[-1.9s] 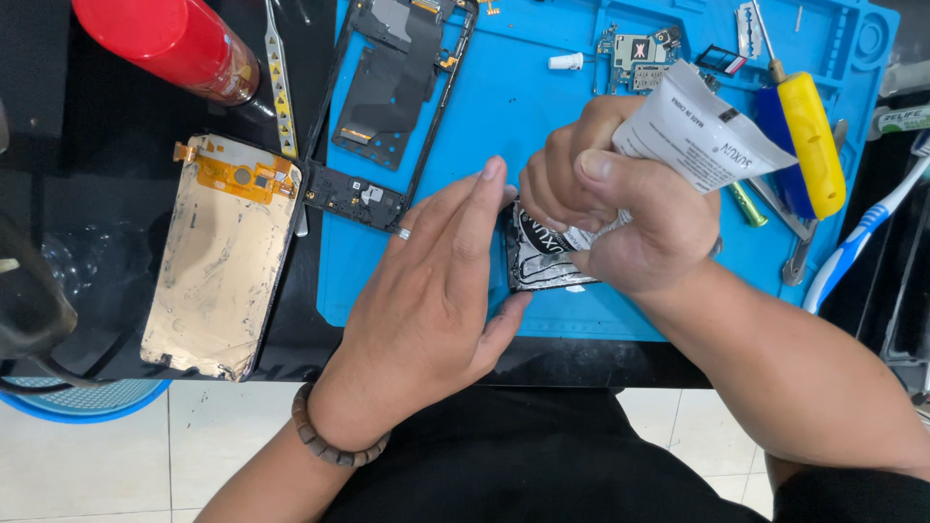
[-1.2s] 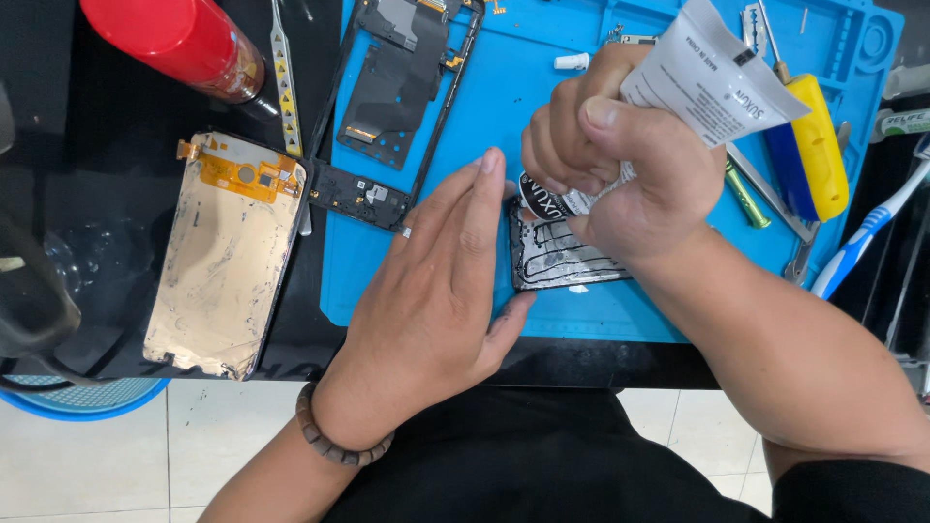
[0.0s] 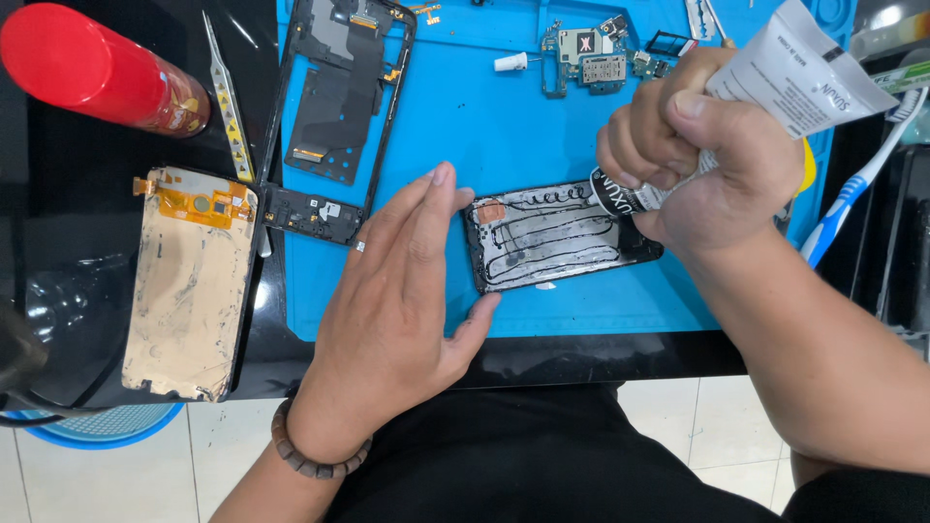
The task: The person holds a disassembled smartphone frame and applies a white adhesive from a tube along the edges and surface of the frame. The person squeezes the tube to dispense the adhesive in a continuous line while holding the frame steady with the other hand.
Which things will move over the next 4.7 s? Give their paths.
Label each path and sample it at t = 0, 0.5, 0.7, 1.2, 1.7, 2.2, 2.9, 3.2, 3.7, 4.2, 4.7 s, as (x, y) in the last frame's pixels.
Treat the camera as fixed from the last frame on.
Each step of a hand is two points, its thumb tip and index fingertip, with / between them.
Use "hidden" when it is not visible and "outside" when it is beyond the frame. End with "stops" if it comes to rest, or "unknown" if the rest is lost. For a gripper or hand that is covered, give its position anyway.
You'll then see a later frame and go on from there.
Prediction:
white adhesive tube: (741, 116) (672, 131) (639, 140) (646, 160) (738, 153) (766, 166) (627, 191) (613, 208) (719, 195) (699, 211) (614, 230)
right hand: (677, 113)/(687, 148) (606, 133)/(620, 164) (571, 142)/(585, 168) (582, 157)/(595, 186) (674, 149)/(683, 180) (709, 160)/(709, 191) (559, 188)/(580, 214) (546, 209)/(564, 233) (654, 194)/(665, 223) (638, 211)/(649, 242) (545, 228)/(563, 255)

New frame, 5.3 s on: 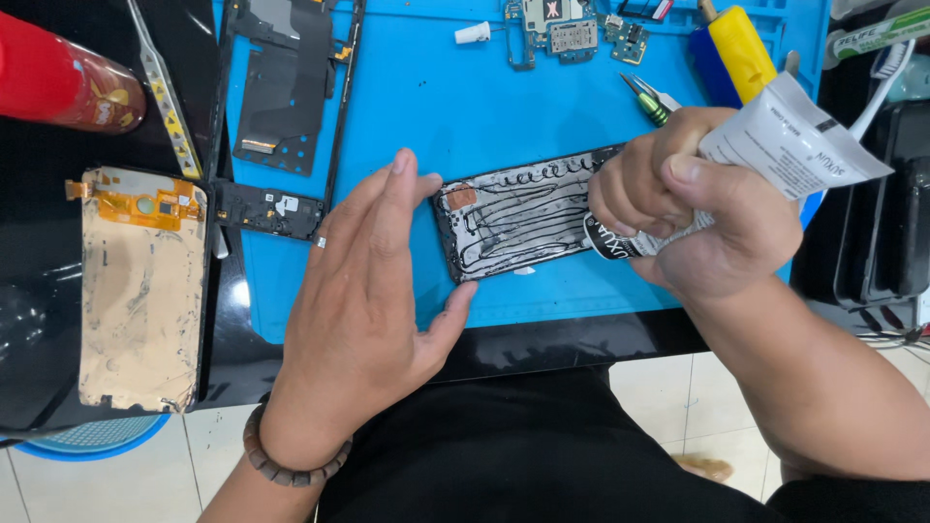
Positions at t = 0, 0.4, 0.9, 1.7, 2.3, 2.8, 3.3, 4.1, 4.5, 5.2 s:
white adhesive tube: (735, 174) (778, 169) (781, 149) (777, 71) (805, 76) (814, 68) (826, 92) (834, 154) (832, 163) (819, 124)
right hand: (676, 173)/(674, 200) (725, 163)/(724, 193) (722, 137)/(728, 163) (734, 50)/(741, 85) (766, 54)/(765, 85) (779, 42)/(777, 78) (787, 64)/(789, 96) (787, 138)/(788, 170) (790, 148)/(792, 177) (769, 105)/(768, 134)

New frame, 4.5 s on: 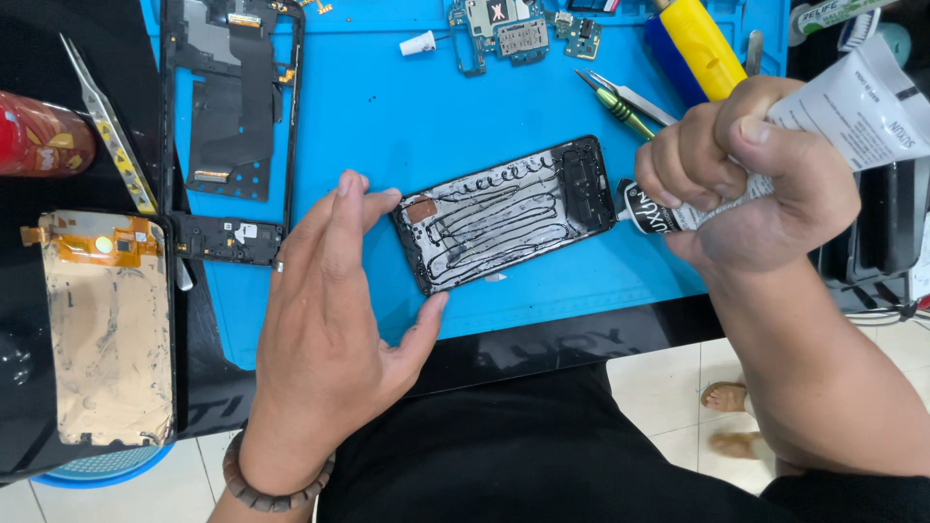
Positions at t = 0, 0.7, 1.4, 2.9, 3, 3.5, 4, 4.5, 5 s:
white adhesive tube: (782, 151) (763, 113) (741, 137) (620, 63) (608, 67) (542, 78) (478, 96) (468, 111) (475, 171)
right hand: (738, 139)/(746, 167) (710, 97)/(716, 125) (685, 129)/(689, 161) (555, 55)/(565, 75) (538, 60)/(557, 90) (457, 78)/(491, 110) (390, 97)/(432, 122) (388, 125)/(424, 146) (395, 186)/(442, 209)

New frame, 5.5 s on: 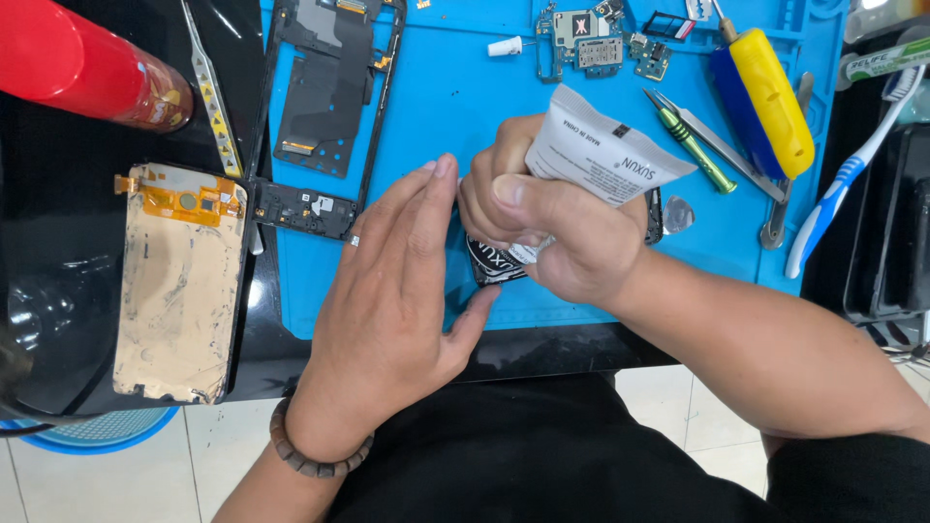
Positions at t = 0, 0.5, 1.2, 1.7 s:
white adhesive tube: (574, 180) (628, 194) outside outside
small white tube cap: (504, 48) (504, 48) (504, 48) (529, 39)
left hand: (503, 284)/(452, 170) (502, 281)/(450, 167) (512, 81)/outside (527, 40)/(511, 56)
right hand: (497, 188)/(522, 214) (551, 201)/(568, 232) outside outside/(906, 196)

